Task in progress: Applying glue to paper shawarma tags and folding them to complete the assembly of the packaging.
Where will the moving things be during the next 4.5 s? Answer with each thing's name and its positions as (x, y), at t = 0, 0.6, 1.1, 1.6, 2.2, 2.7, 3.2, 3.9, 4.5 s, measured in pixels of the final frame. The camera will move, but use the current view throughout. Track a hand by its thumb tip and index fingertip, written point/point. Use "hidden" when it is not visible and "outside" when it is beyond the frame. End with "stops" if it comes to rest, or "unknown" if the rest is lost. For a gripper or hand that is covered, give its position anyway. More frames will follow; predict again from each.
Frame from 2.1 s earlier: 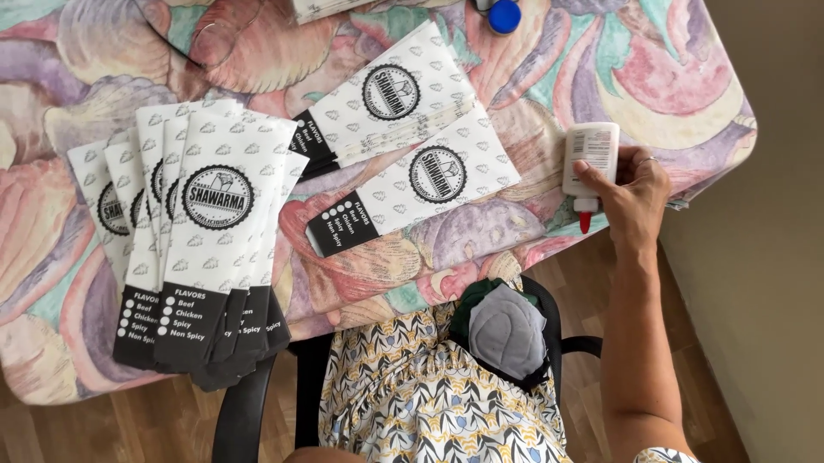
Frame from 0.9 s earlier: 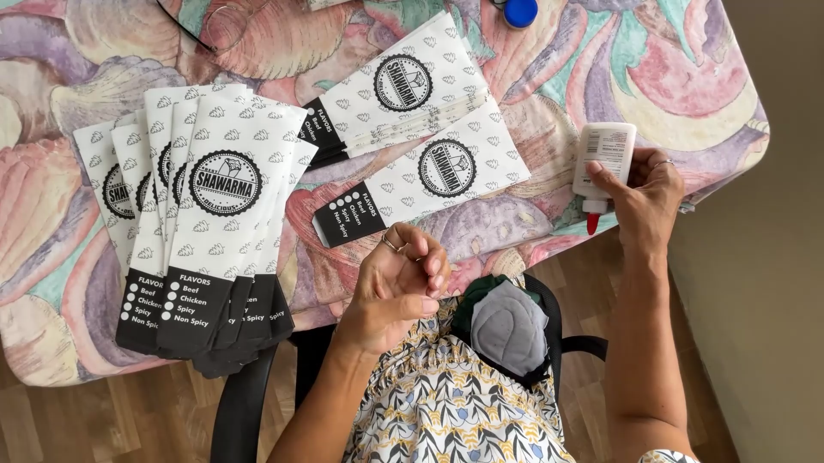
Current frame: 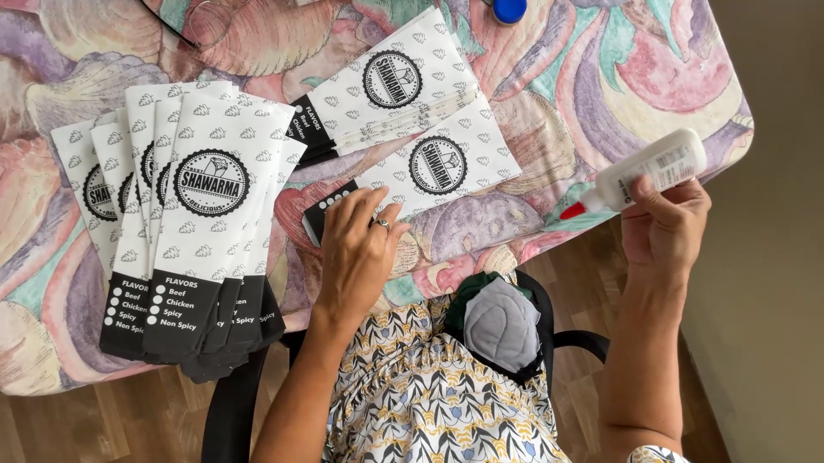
white glue bottle with red nozzle: (644, 172) (540, 178) (569, 169) (563, 176) (385, 224) (538, 142) (561, 139) stops
black and white shawarma paper wrapper: (418, 174) (417, 175) (420, 174) (416, 176) (412, 173) (411, 179) (405, 181) (402, 183) (410, 184)
left hand: (405, 226)/(389, 222) (388, 198)/(383, 200) (374, 189)/(372, 195) (376, 186)/(371, 189) (364, 181)/(365, 187) (372, 202)/(373, 200) (370, 237)/(367, 245) (375, 238)/(368, 237) (403, 202)/(388, 164)
right hand: (637, 177)/(645, 165) (537, 191)/(568, 167) (565, 177)/(596, 160) (556, 183)/(588, 170) (390, 237)/(405, 210) (541, 136)/(561, 125) (493, 177)/(487, 182) (444, 187)/(439, 181) (422, 216)/(419, 143)

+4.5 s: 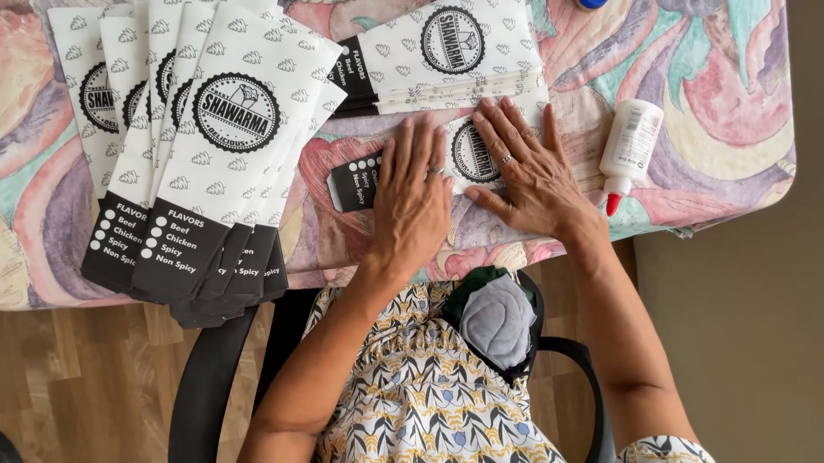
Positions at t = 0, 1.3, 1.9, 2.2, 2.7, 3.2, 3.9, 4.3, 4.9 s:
white glue bottle with red nozzle: (631, 145) (631, 145) (631, 145) (631, 145) (632, 149) (647, 178) (596, 182) (600, 187) (466, 201)
black and white shawarma paper wrapper: (453, 158) (454, 158) (438, 207) (196, 138) (193, 145) stops
black and white shawarma paper wrapper: (431, 48) (431, 48) (451, 43) (458, 142) (462, 163) stops
left hand: (443, 176)/(438, 132) (420, 192)/(370, 138) (367, 234)/(353, 221) (138, 167)/(93, 121) (420, 217)/(421, 196) (419, 177)/(401, 199) (415, 162)/(409, 169) (415, 159)/(407, 169) (412, 156)/(406, 169)
right hand: (463, 195)/(475, 115) (546, 216)/(594, 144) (502, 78)/(486, 36) (501, 153)/(485, 142) (633, 148)/(675, 131) (648, 191)/(680, 182) (599, 192)/(634, 181) (599, 194)/(635, 186) (472, 216)/(500, 193)

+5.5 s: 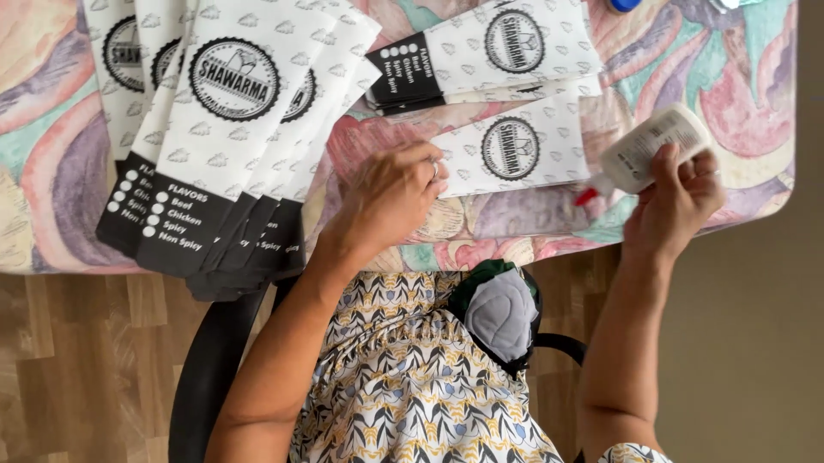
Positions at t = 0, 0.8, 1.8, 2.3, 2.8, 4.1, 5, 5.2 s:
black and white shawarma paper wrapper: (483, 154) (477, 157) (477, 159) (478, 157) (480, 159) (483, 162) (464, 181) (269, 88)
black and white shawarma paper wrapper: (487, 49) (487, 49) (487, 49) (487, 49) (487, 49) (487, 49) (497, 75) (487, 164)
left hand: (442, 184)/(435, 185) (418, 202)/(414, 206) (427, 205)/(431, 204) (464, 170)/(468, 153) (418, 191)/(357, 161) (470, 193)/(490, 147) (396, 211)/(410, 199) (205, 127)/(220, 110)
right hand: (666, 145)/(671, 153) (558, 188)/(552, 189) (506, 184)/(504, 167) (502, 197)/(500, 125) (494, 196)/(507, 120) (550, 185)/(557, 132) (545, 103)/(522, 85) (525, 189)/(513, 164)

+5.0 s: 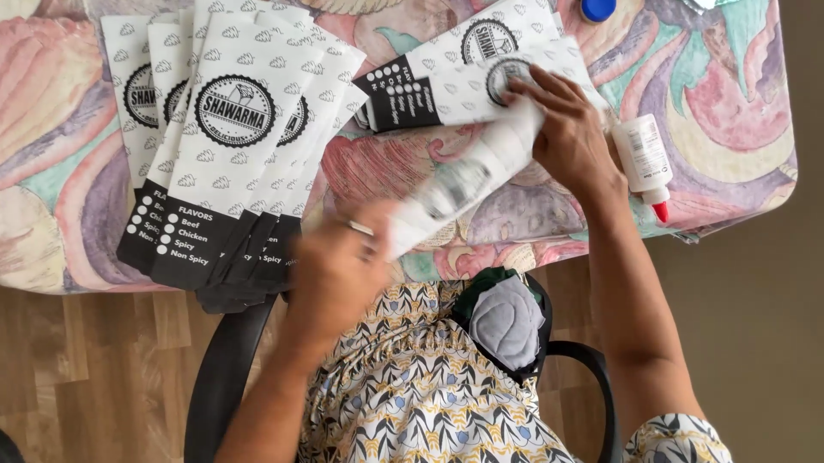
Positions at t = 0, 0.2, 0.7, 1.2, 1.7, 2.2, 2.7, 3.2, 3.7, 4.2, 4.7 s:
white glue bottle with red nozzle: (642, 159) (642, 159) (642, 157) (675, 202) (649, 202) (654, 207) (551, 207) (427, 211) (637, 156) stops
black and white shawarma paper wrapper: (451, 190) (268, 116) (269, 123) stops
black and white shawarma paper wrapper: (479, 90) (475, 173) (483, 177) (484, 175) (482, 175) (481, 177) (477, 174) (485, 173) (477, 178) stops
left hand: (383, 219)/(394, 208) (209, 154)/(221, 138) (444, 219)/(434, 211) (440, 190)/(437, 193) (437, 183)/(437, 187) (436, 181)/(436, 180) (437, 173)/(432, 178) (440, 169)/(433, 170) (439, 211)/(434, 205) (425, 222)/(421, 225) (427, 222)/(423, 226)
right hand: (523, 113)/(500, 98) (510, 194)/(495, 171) (623, 186)/(675, 155) (657, 218)/(685, 206) (631, 212)/(672, 197) (635, 216)/(680, 200) (539, 219)/(575, 192) (433, 228)/(447, 218) (655, 150)/(677, 131) (556, 205)/(543, 204) (551, 203)/(547, 205)

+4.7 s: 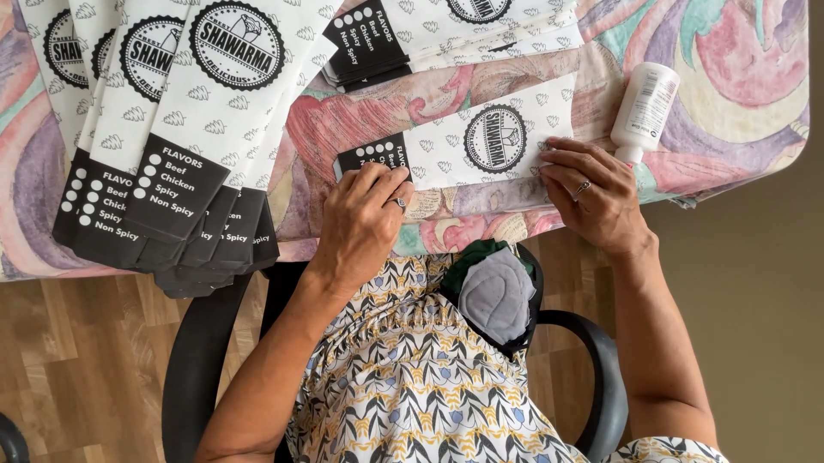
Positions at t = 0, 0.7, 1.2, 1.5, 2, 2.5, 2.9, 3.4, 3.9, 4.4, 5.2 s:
white glue bottle with red nozzle: (645, 112) (645, 112) (645, 112) (645, 112) (645, 112) (645, 112) (645, 112) (645, 112) (645, 112) (649, 111) (632, 145)
black and white shawarma paper wrapper: (461, 145) (460, 143) (465, 144) (457, 145) (460, 147) (457, 147) (458, 147) (467, 162) (183, 91) (168, 103) (168, 103)
black and white shawarma paper wrapper: (447, 13) (447, 13) (447, 13) (447, 13) (447, 13) (447, 13) (447, 13) (447, 13) (456, 54) (463, 126) (462, 129)
left hand: (409, 193)/(404, 198) (414, 212)/(413, 210) (456, 150)/(454, 138) (413, 163)/(393, 143) (409, 189)/(355, 149) (406, 188)/(353, 146) (410, 188)/(338, 142) (457, 228)/(450, 169) (124, 127)/(86, 102) (416, 188)/(403, 187) (404, 145)/(399, 149)
right hand: (544, 169)/(540, 171) (486, 165)/(482, 151) (486, 178)/(473, 114) (490, 179)/(476, 107) (458, 155)/(444, 127) (492, 145)/(508, 92) (490, 203)/(497, 145) (567, 93)/(570, 53) (493, 77)/(477, 63) (638, 124)/(701, 93) (628, 157)/(662, 163)

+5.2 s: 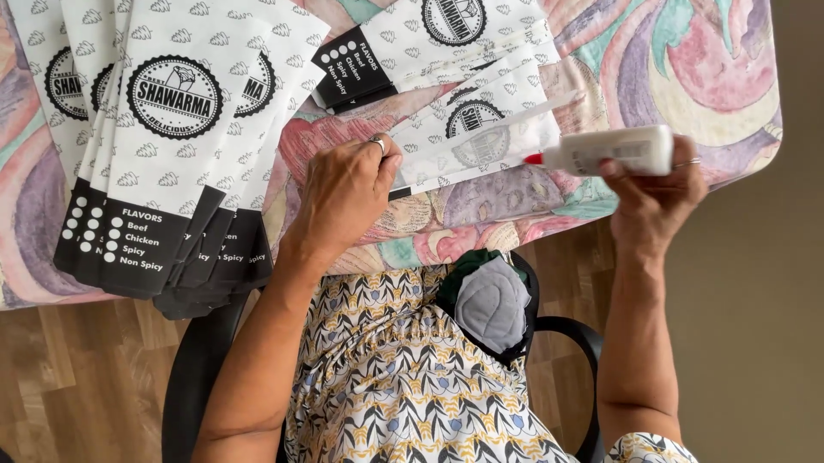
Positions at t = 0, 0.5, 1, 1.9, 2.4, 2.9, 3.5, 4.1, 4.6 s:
white glue bottle with red nozzle: (610, 153) (592, 156) (482, 178) (619, 130) stops
left hand: (395, 160)/(391, 164) (396, 158)/(389, 162) (388, 151)/(385, 163) (396, 198)/(398, 180) (397, 201)/(397, 198) (398, 201)/(398, 200) (397, 196)/(389, 204) (382, 175)/(367, 151) (398, 189)/(353, 162)
right hand: (609, 164)/(641, 168) (587, 164)/(623, 167) (481, 188)/(513, 164) (639, 109)/(657, 107) (516, 159)/(510, 163) (520, 158)/(512, 162) (462, 172)/(453, 106) (461, 177)/(454, 100) (432, 150)/(415, 123)

